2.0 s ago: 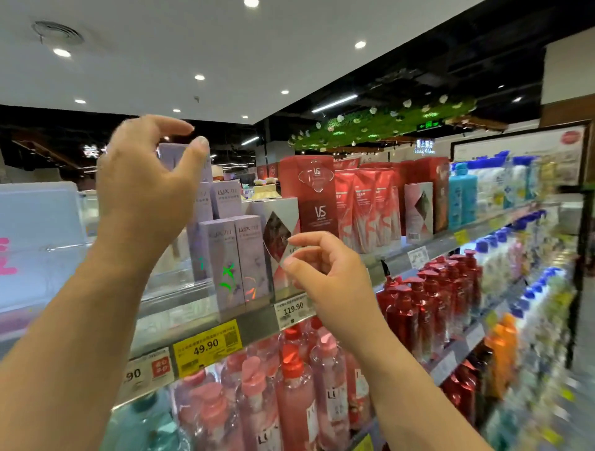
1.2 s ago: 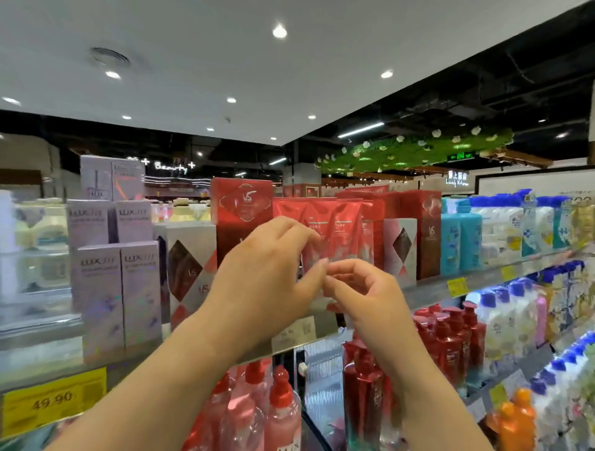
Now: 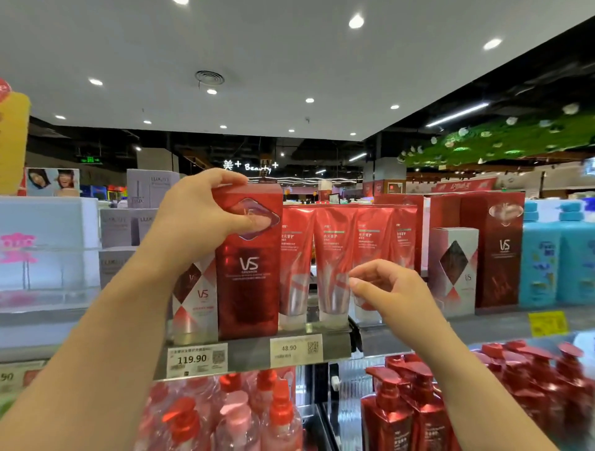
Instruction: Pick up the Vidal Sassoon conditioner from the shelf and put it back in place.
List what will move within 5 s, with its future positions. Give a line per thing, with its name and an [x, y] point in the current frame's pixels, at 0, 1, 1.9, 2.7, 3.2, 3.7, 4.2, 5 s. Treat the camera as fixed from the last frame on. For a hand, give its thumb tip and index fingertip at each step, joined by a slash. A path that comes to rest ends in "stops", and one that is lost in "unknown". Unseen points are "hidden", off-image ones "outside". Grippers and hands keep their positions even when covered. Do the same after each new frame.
tall red VS Sassoon box: [248, 262] [450, 245] [489, 248] [462, 251] [452, 251] stops
silver VS box with diamond pattern: [454, 271] [463, 275] outside outside [540, 295] [363, 274] [250, 276] [235, 276]
left hand: [270, 220]/[248, 178] [486, 190]/[436, 151] [526, 201]/[474, 172] [483, 211]/[443, 189] [453, 186]/[436, 176] [272, 249]/[272, 256] [225, 299]/[224, 307] [287, 303]/[285, 307]
right hand: [350, 282]/[347, 281] [452, 248]/[458, 231] outside outside [537, 258]/[523, 224] [356, 224]/[355, 200] [230, 238]/[232, 218] [259, 264]/[248, 237]

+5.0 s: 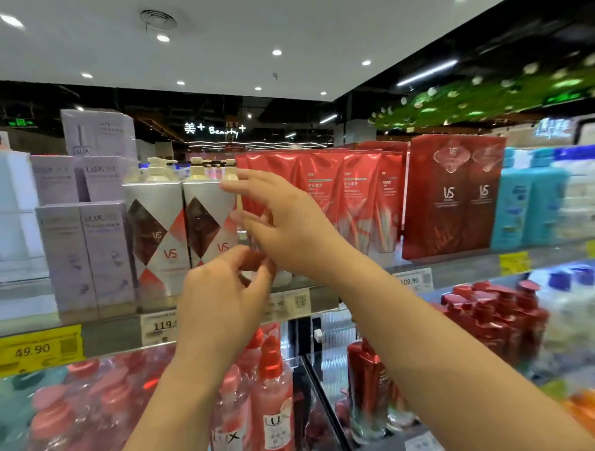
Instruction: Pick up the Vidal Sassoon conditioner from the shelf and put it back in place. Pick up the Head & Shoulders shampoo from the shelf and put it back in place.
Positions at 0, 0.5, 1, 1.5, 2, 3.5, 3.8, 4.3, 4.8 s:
left hand: [274, 255]/[271, 259] [572, 282]/[548, 287] outside outside outside outside outside outside outside
right hand: [239, 213]/[224, 183] [579, 270]/[566, 254] outside outside outside outside outside outside outside

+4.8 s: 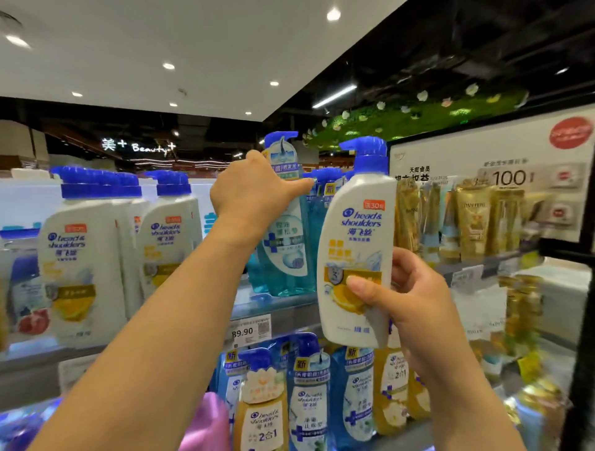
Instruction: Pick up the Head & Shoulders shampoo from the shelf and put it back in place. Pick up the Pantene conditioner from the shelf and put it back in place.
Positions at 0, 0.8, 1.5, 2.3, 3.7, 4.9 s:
white Head & Shoulders lemon pump bottle: [356, 253] [272, 228] [169, 243] [159, 243] stops
gold Pantene conditioner tube: [474, 220] [474, 220] [474, 220] [474, 220] [474, 220] [542, 198]
left hand: [315, 177]/[262, 171] [236, 206]/[227, 187] [155, 302]/[138, 285] [309, 326]/[292, 305] [453, 238]/[427, 213] [484, 225]/[465, 215]
right hand: [353, 291]/[362, 252] [264, 260]/[278, 233] [147, 280]/[171, 254] [334, 317]/[336, 299] [496, 242]/[501, 240] [519, 227]/[523, 218]

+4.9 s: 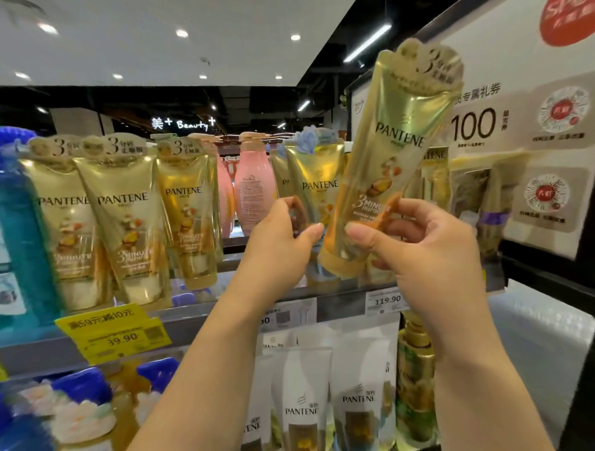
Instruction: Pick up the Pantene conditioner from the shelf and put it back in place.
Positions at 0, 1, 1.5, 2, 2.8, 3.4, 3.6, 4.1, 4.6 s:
gold Pantene conditioner tube: [390, 163] [163, 217] [129, 221] [129, 221] [129, 221] [170, 218] [180, 219] [208, 215] [216, 215]
gold Pantene conditioner tube: [128, 223] [128, 223] [128, 223] [128, 223] [128, 223] [123, 225] [140, 222] [159, 221] [158, 224]
left hand: [322, 220]/[303, 198] [138, 275]/[143, 270] [142, 315]/[151, 313] [113, 432]/[124, 421] outside [79, 140]/[91, 140] [108, 155]/[118, 123] [125, 167]/[133, 139] [132, 169]/[143, 155]
right hand: [349, 230]/[371, 210] [160, 275]/[193, 251] [262, 282]/[254, 285] [135, 445]/[138, 431] [102, 430]/[130, 391] [134, 254]/[192, 211] [155, 252]/[194, 227] [183, 250]/[222, 228] [188, 247]/[228, 222]

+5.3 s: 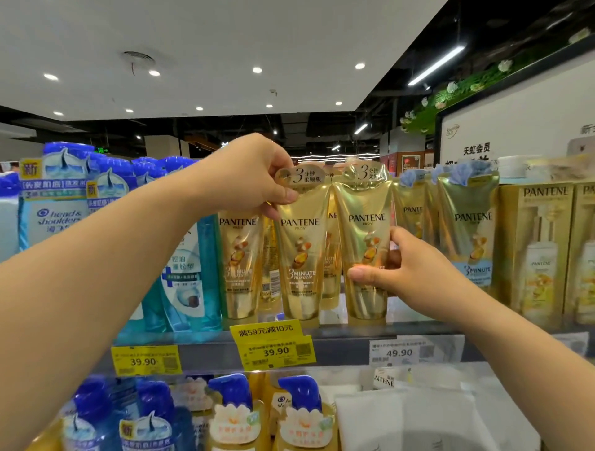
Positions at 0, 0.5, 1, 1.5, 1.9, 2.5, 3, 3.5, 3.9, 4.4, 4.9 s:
gold Pantene conditioner tube: [239, 249] [239, 249] [239, 249] [239, 244] [245, 244] [246, 245] [245, 246] [248, 246] [250, 245] [248, 247] [254, 248]
left hand: [301, 196]/[301, 187] [297, 196]/[297, 184] [300, 195]/[299, 186] [270, 163]/[267, 160] [270, 180]/[269, 183] [266, 177]/[268, 182] [270, 181]/[269, 186] [298, 187]/[280, 193] [304, 183]/[289, 188] [298, 187]/[283, 191] [307, 184]/[292, 191]
right hand: [348, 271]/[366, 252] [356, 272]/[369, 250] [353, 269]/[367, 250] [352, 287]/[367, 252] [351, 291]/[366, 255] [347, 287]/[372, 270] [350, 289]/[373, 270] [350, 287]/[376, 270] [352, 285]/[376, 266] [363, 293]/[383, 240] [365, 292]/[377, 260]

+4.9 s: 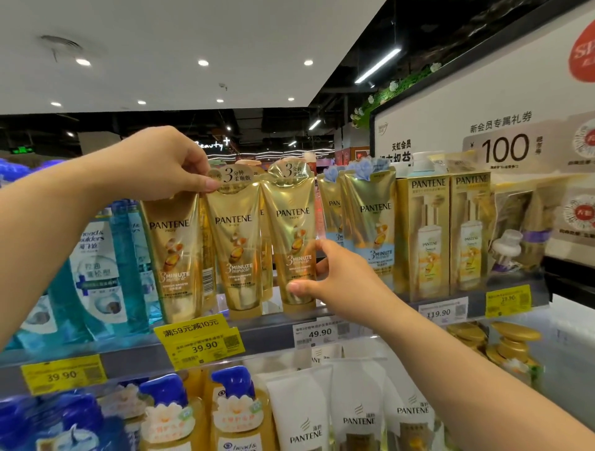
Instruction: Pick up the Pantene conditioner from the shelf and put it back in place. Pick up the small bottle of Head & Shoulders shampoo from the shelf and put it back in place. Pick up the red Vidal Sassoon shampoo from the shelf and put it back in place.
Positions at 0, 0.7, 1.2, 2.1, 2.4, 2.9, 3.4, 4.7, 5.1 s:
left hand: [224, 184]/[211, 192] [191, 149]/[181, 142] outside unknown
right hand: [286, 282]/[299, 252] [296, 268]/[318, 223] [109, 390]/[126, 345] unknown

